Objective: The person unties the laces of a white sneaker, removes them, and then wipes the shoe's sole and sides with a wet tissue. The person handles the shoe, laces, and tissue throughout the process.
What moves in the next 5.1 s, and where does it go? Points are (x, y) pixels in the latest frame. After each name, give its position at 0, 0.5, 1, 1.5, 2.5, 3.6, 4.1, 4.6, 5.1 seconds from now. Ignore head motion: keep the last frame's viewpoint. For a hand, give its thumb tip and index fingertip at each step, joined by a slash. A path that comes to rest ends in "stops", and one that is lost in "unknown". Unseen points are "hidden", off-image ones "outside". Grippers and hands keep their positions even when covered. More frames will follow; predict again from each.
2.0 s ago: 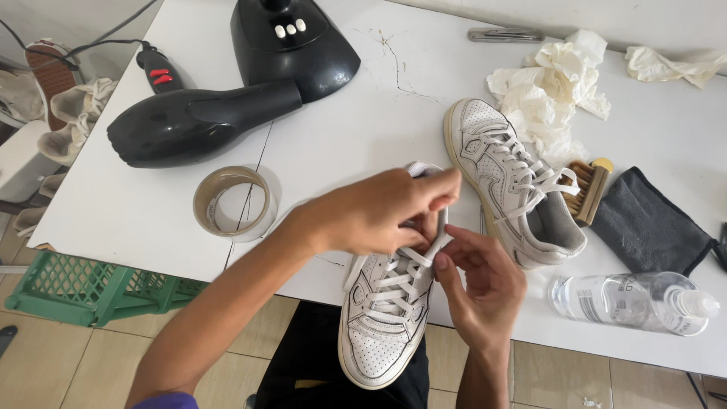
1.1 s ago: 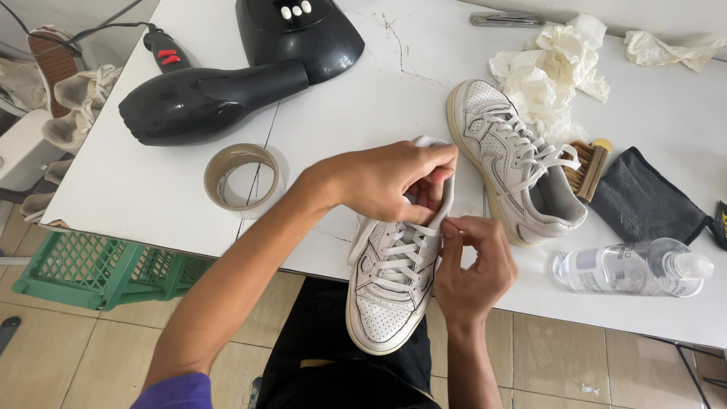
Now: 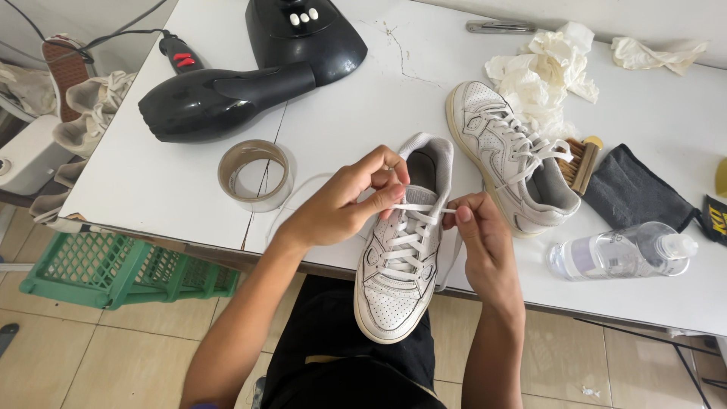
white shoelace: (408, 227) (405, 229) (407, 226) (409, 235) (402, 226) (411, 230) (417, 246) (430, 254) (426, 264)
left hand: (404, 202)/(413, 192) (398, 225)/(403, 205) (391, 221)/(402, 204) (419, 215)/(426, 206) (377, 199)/(381, 185) unknown
right hand: (465, 209)/(452, 223) (449, 216)/(448, 218) (448, 215)/(451, 208) (444, 220)/(450, 215) (462, 209)/(447, 234) outside outside unknown

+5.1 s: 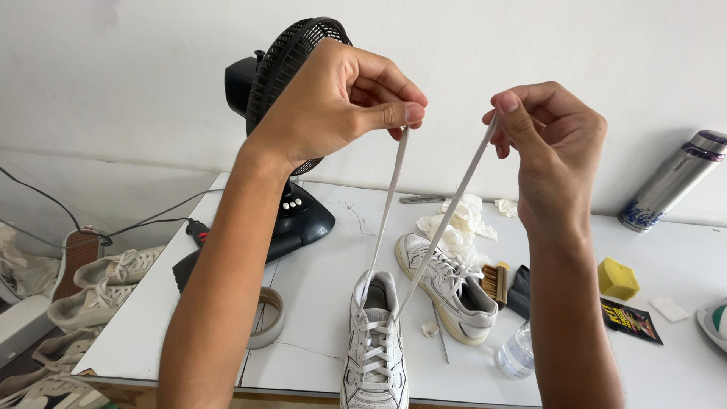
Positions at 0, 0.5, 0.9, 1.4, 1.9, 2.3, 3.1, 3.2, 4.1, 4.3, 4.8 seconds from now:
white sneaker: (375, 350) (375, 350) (375, 350) (375, 350) (375, 350) (375, 350) (375, 350) (375, 350) (372, 365) stops
white shoelace: (376, 329) (374, 349) (374, 347) (373, 345) (356, 326) (357, 355) (366, 342) stops
left hand: (430, 126)/(424, 120) (336, 364)/(345, 361) (358, 329)/(348, 334) (370, 345)/(366, 331) (345, 407)/outside (272, 408)/outside (375, 325)/(378, 320) (378, 324)/(381, 320) (374, 329)/(361, 326) (366, 334)/(359, 328) (360, 337)/(354, 328)
right hand: (499, 100)/(497, 114) (427, 352)/(420, 341) (398, 333)/(402, 346) (456, 371)/(442, 367) (457, 375)/(431, 348) (410, 354)/(414, 365) (379, 336)/(382, 318) (377, 336)/(380, 313) (382, 328)/(382, 324) (377, 329)/(378, 326) (369, 328)/(368, 327)

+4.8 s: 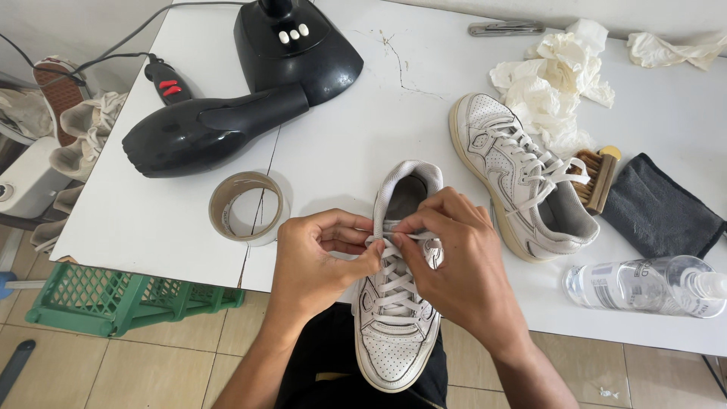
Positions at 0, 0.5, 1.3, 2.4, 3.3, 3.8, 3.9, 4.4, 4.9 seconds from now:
left hand: (386, 254)/(379, 239) (373, 243)/(370, 247) (361, 256)/(351, 269) (375, 264)/(369, 248) (351, 262)/(357, 245) (360, 259)/(367, 250) (361, 261)/(367, 247) (364, 247)/(362, 253) (359, 266)/(340, 222)
right hand: (400, 243)/(398, 243) (402, 253)/(421, 245) (395, 255)/(406, 238) (439, 266)/(443, 249) (405, 247)/(429, 262) (397, 248)/(419, 261) (398, 254)/(415, 255) (405, 218)/(421, 250) (403, 238)/(411, 244)

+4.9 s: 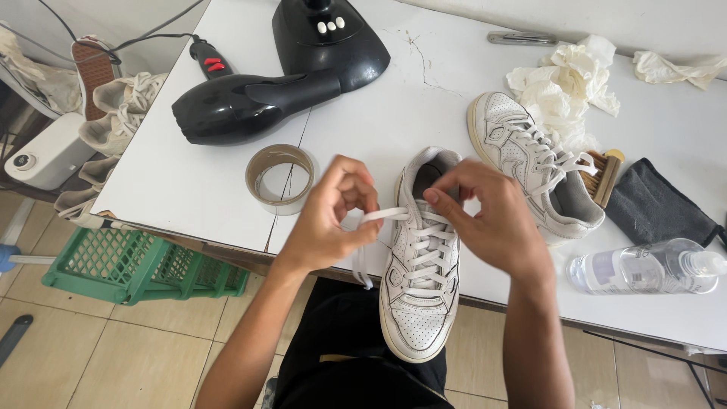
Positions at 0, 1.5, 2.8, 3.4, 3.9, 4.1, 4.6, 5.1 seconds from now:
white shoelace: (423, 235) (419, 246) (429, 265) (427, 244) stops
left hand: (386, 233)/(372, 191) (340, 208)/(339, 239) (479, 247)/(485, 239) (429, 205)/(432, 218) (436, 212)/(440, 226) (431, 215)/(437, 226) (438, 222)/(446, 232) (440, 224)/(450, 228)
right hand: (429, 210)/(436, 216) (572, 261)/(572, 256) (487, 231)/(498, 227) (490, 185)/(447, 205) (479, 197)/(448, 205) (474, 202)/(447, 203) (452, 241)/(462, 230) (454, 236)/(460, 228)

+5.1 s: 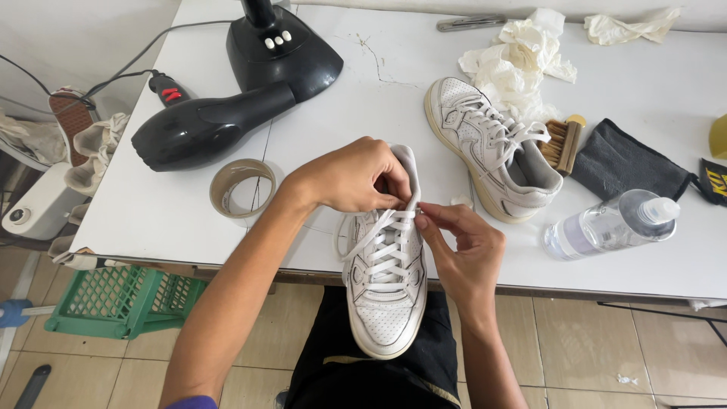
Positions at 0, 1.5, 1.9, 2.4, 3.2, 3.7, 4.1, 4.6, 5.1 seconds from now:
white shoelace: (389, 239) (390, 228) (391, 226) (388, 227) (370, 274) (374, 278) (363, 302) (390, 235) (391, 230)
left hand: (401, 212)/(411, 214) (371, 216)/(376, 209) (365, 232)/(360, 202) (342, 208)/(347, 216) (443, 22)/outside outside (233, 266)/(334, 251) (382, 236)/(385, 219) (358, 216)/(358, 227)
right hand: (414, 221)/(420, 213) (437, 200)/(427, 219) (464, 204)/(451, 222) (470, 216)/(468, 223) (483, 46)/(545, 13) outside (507, 126)/(506, 137) (409, 206)/(401, 204) (436, 225)/(429, 208)

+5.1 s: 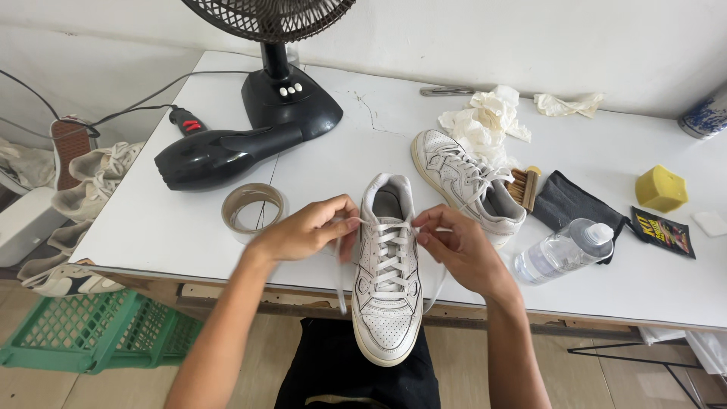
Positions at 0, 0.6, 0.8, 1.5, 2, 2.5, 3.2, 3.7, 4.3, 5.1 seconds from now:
white shoelace: (389, 243) (392, 241) (414, 190) (410, 185) (399, 215) (386, 221) (384, 245) (386, 236) (392, 247) (395, 235)
left hand: (359, 232)/(358, 242) (405, 137)/(388, 118) (463, 126)/(450, 76) (458, 149)/(443, 122) (441, 160)/(436, 167) (334, 199)/(323, 202) (356, 247)/(367, 228) (380, 209)/(386, 212) (400, 217)/(406, 218) (393, 220)/(394, 215)
right hand: (424, 245)/(418, 230) (528, 138)/(547, 132) (461, 110)/(484, 94) (459, 107)/(466, 110) (462, 152)/(453, 186) (495, 211)/(487, 209) (433, 239)/(424, 249) (428, 202)/(421, 208) (413, 213)/(411, 202) (395, 244)/(409, 206)

